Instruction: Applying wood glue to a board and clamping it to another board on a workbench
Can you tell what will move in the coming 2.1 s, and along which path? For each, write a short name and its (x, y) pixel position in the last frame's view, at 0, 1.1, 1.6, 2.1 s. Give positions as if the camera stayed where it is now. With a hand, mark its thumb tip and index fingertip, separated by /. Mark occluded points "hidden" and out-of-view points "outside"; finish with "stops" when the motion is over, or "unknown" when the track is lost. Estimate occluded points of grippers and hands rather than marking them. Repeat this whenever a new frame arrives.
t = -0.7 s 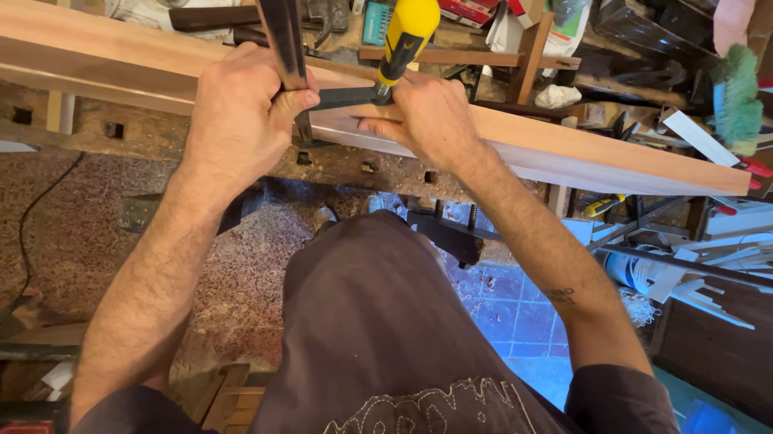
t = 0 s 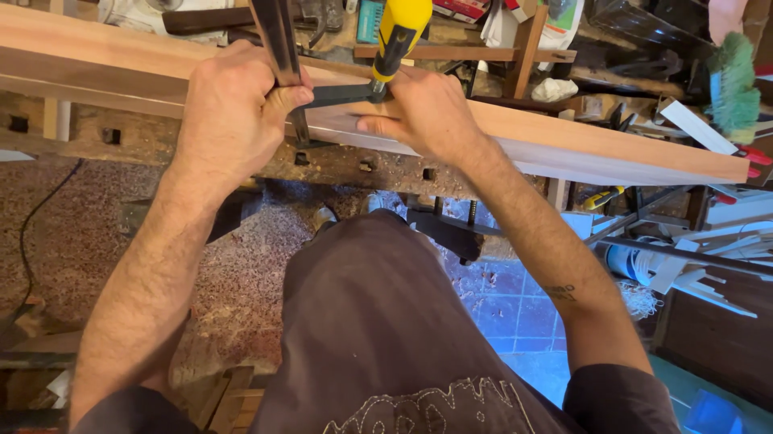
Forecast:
bar clamp with yellow and black handle: (336, 92) (338, 100) (339, 90) (543, 218)
left hand: (322, 90)/(304, 83) (326, 93)/(304, 84) (319, 88)/(313, 71) (582, 178)/(571, 132)
right hand: (353, 129)/(386, 95) (369, 64)/(405, 9) (582, 81)/(611, 41) (743, 235)/(745, 227)

